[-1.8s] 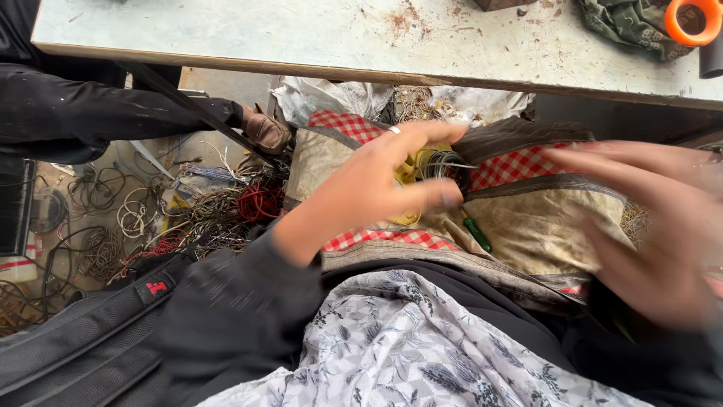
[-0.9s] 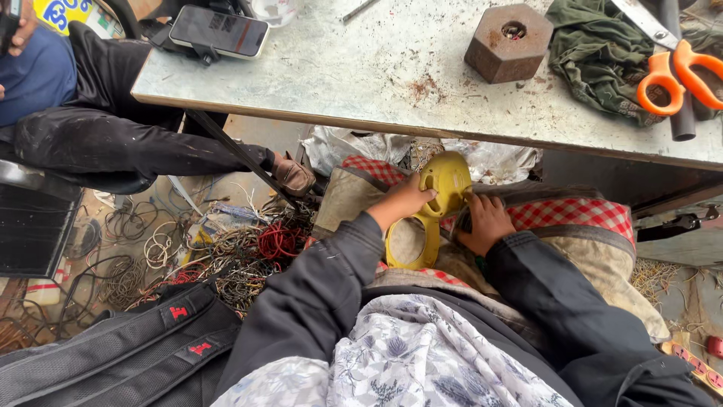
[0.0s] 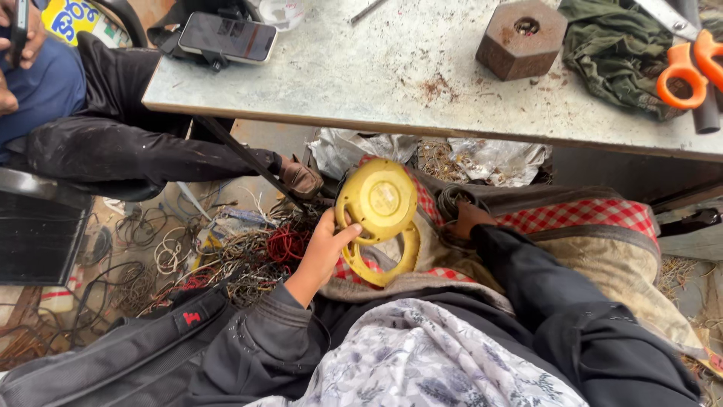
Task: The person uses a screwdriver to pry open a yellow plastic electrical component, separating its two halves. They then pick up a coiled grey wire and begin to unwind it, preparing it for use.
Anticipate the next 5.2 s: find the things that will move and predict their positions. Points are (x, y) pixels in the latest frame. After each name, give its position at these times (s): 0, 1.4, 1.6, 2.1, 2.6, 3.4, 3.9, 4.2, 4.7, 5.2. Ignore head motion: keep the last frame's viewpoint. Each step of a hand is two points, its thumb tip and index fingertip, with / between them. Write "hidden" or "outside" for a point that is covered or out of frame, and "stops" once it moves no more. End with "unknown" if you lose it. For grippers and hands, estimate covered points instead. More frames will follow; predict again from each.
yellow plastic dish-shaped casing half: (377, 200) (371, 202) (373, 201) (398, 199) (426, 204) (449, 193) (427, 215) (426, 221) (415, 234) (429, 252)
yellow plastic ring-shaped casing half: (381, 251) (382, 242) (382, 243) (396, 248) (394, 244) (401, 233) (395, 248) (403, 228) (395, 225) (366, 192)
spool of coiled grey wire: (454, 205) (445, 1) (435, 40) stops
left hand: (357, 227)/(355, 215) (349, 220)/(355, 216) (350, 221)/(356, 213) (373, 223)/(373, 194) (390, 218)/(389, 190) (366, 205)/(390, 203) (375, 210)/(391, 225) (386, 237)/(390, 194) (404, 262)/(403, 205) (395, 229)/(387, 206)
right hand: (447, 228)/(462, 206) (441, 51)/(449, 6) (444, 93)/(434, 27) (439, 214)/(446, 157) (453, 204)/(461, 166) (503, 176)/(484, 157) (414, 265)/(437, 177) (412, 271)/(437, 183) (404, 290)/(418, 197) (450, 262)/(408, 209)

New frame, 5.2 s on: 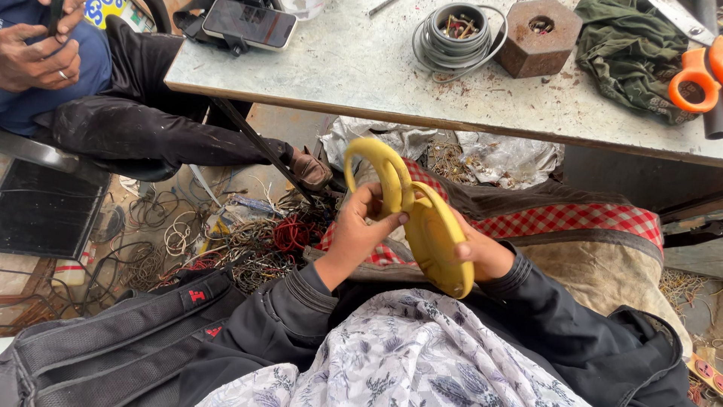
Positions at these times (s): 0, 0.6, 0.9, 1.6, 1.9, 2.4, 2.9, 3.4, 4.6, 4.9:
yellow plastic dish-shaped casing half: (438, 240) (446, 239) (432, 248) (432, 234) (435, 228) (415, 226) (411, 214) (405, 204) (393, 182) (437, 209)
yellow plastic ring-shaped casing half: (378, 179) (360, 159) (356, 166) (418, 191) (407, 228) (394, 220) (383, 203) (379, 191) (370, 177) (410, 204)
green-handled screwdriver: outside outside outside outside outside outside outside outside outside (486, 179)
left hand: (405, 216)/(398, 194) (391, 214)/(377, 177) (390, 219)/(392, 199) (379, 217)/(409, 198) (397, 228)/(422, 209) (406, 248)/(413, 207) (392, 221)/(403, 197) (382, 199)/(393, 192) (373, 190)/(381, 171) (419, 218)/(431, 184)
right hand: (459, 249)/(419, 198) (485, 226)/(418, 203) (447, 300)/(430, 193) (413, 279)/(430, 214) (421, 276)/(435, 208) (406, 278)/(415, 196) (435, 234)/(446, 160) outside (510, 25)/outside (477, 194)/(476, 178)

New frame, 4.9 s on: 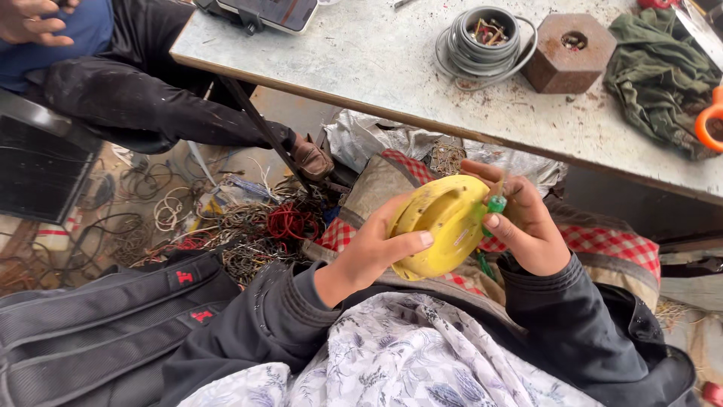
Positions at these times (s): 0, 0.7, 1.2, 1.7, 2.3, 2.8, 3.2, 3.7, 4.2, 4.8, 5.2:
yellow plastic dish-shaped casing half: (443, 226) (504, 220) (492, 268) (488, 261) (457, 268) (460, 260) (435, 231) (436, 232) (421, 212) (417, 220) (407, 212)
yellow plastic ring-shaped casing half: (416, 218) (476, 219) (471, 283) (467, 275) (427, 266) (426, 245) (406, 221) (410, 224) (403, 208) (405, 214) (390, 206)
green-handled screwdriver: (497, 201) (551, 182) (532, 229) (521, 227) (507, 228) (503, 256) (481, 267) (472, 278) (477, 271) (465, 240) (465, 241)
left hand: (424, 235)/(439, 198) (464, 236)/(462, 158) (397, 107)/(540, 20) (367, 96)/(514, 32) (405, 310)/(469, 211) (448, 290)/(449, 222) (421, 264)/(418, 200) (424, 267)/(426, 204) (409, 243)/(424, 192) (409, 243)/(422, 189) (404, 236)/(417, 179)
right hand: (486, 215)/(487, 199) (542, 195)/(542, 178) (530, 175)/(529, 149) (524, 197)/(523, 163) (493, 240)/(506, 223) (491, 251)/(515, 247) (488, 287)/(489, 252) (491, 296)/(470, 263) (503, 271)/(462, 264) (488, 260)/(476, 231) (485, 263)/(481, 242)

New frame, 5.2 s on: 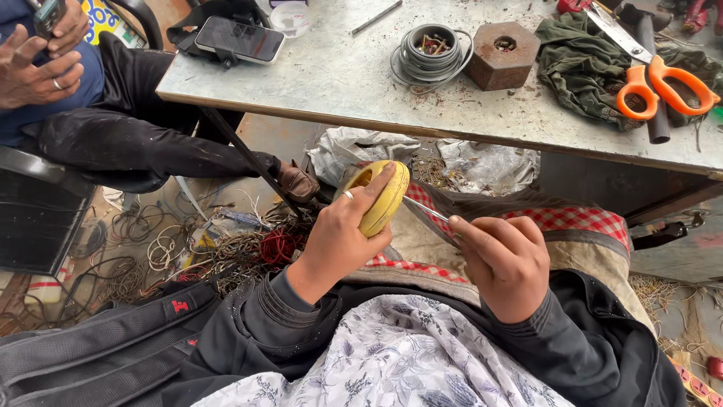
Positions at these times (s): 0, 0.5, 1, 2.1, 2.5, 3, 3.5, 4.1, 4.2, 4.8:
yellow plastic dish-shaped casing half: (386, 199) (392, 200) (393, 204) (410, 218) (415, 220) (406, 214) (417, 218) (458, 247) stops
yellow plastic ring-shaped casing half: (369, 196) (378, 196) (381, 199) (391, 213) (404, 215) (393, 208) (403, 212) (436, 227) stops
green-handled screwdriver: (444, 220) (449, 217) (464, 223) (480, 222) (495, 211) (461, 238) (462, 233) (508, 265) (522, 272) (496, 278)
left hand: (387, 224)/(391, 165) (392, 224)/(392, 164) (394, 226)/(395, 167) (404, 243)/(417, 186) (416, 247)/(422, 187) (411, 238)/(402, 199) (416, 251)/(411, 211) (442, 270)/(458, 225) (439, 262)/(460, 222) (430, 246)/(454, 214)
right hand: (465, 239)/(457, 217) (469, 236)/(463, 213) (471, 236)/(469, 211) (490, 233)/(468, 220) (496, 226)/(473, 203) (460, 253)/(457, 225) (480, 261)/(472, 231) (524, 283)/(518, 254) (526, 291)/(531, 264) (504, 308)/(502, 269)

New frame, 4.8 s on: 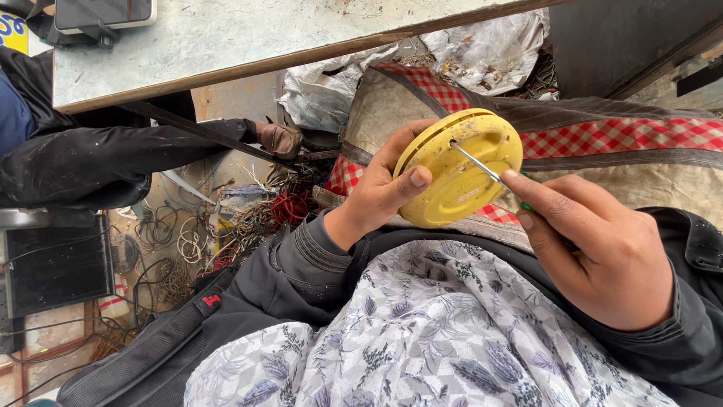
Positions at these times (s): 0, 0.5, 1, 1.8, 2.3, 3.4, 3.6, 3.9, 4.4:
yellow plastic dish-shaped casing half: (462, 168) (437, 145) (409, 138) (388, 134) (387, 131) (432, 163) (436, 157) (430, 144) (421, 148)
yellow plastic ring-shaped casing half: (426, 148) (421, 138) (396, 134) (376, 131) (374, 129) (417, 153) (401, 146) (357, 100) (351, 127)
green-handled screwdriver: (508, 188) (510, 182) (480, 159) (451, 151) (455, 155) (474, 147) (481, 140) (476, 179) (486, 146)
left hand: (421, 176)/(442, 129) (436, 176)/(430, 117) (411, 163)/(409, 103) (395, 160)/(381, 95) (397, 162)/(380, 96) (426, 197)/(426, 136) (415, 185)/(414, 129) (350, 127)/(352, 89) (360, 136)/(352, 84)
right hand: (526, 220)/(512, 174) (519, 201)/(503, 165) (488, 181)/(463, 152) (456, 169)/(451, 146) (457, 162)/(451, 134) (432, 160)/(444, 110) (448, 152)/(460, 117) (473, 148)/(472, 149) (460, 168)/(454, 137)

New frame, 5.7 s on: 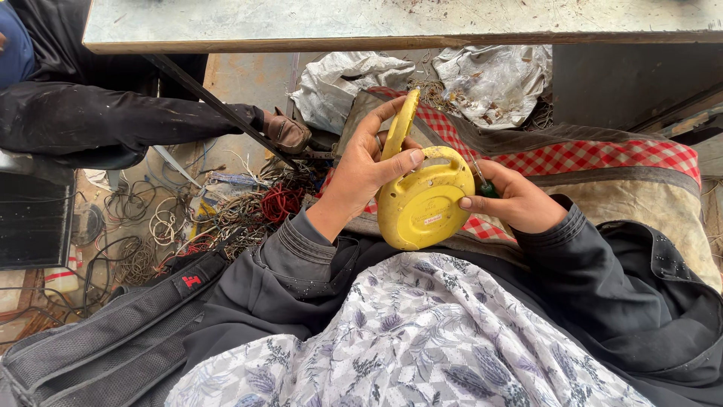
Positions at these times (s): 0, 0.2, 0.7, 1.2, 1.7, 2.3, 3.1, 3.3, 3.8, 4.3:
yellow plastic dish-shaped casing half: (426, 198) (427, 197) (456, 169) (478, 149) (444, 122) (458, 186) (435, 147) (441, 163) (469, 169) (469, 163)
yellow plastic ring-shaped casing half: (399, 130) (401, 130) (400, 143) (399, 200) (400, 189) (398, 169) (381, 120) (386, 146) (370, 134) (421, 148)
green-handled screwdriver: (485, 184) (486, 185) (526, 175) (522, 206) (509, 188) (554, 167) (572, 164) (565, 171) (557, 155) (493, 183)
left hand: (417, 156)/(407, 102) (416, 149)/(408, 104) (410, 131)/(404, 99) (419, 139)/(445, 136) (419, 142)/(403, 105) (431, 180)/(438, 163) (407, 148)/(413, 129) (412, 152)/(420, 134) (421, 153)/(411, 116) (477, 202)/(465, 166)
right hand: (464, 202)/(452, 178) (466, 202)/(454, 175) (491, 190)/(488, 158) (517, 197)/(501, 185) (484, 181)/(507, 126) (520, 165)/(509, 143) (562, 156)/(574, 123) (554, 155)/(555, 124) (529, 171)/(530, 137) (483, 201)/(477, 160)

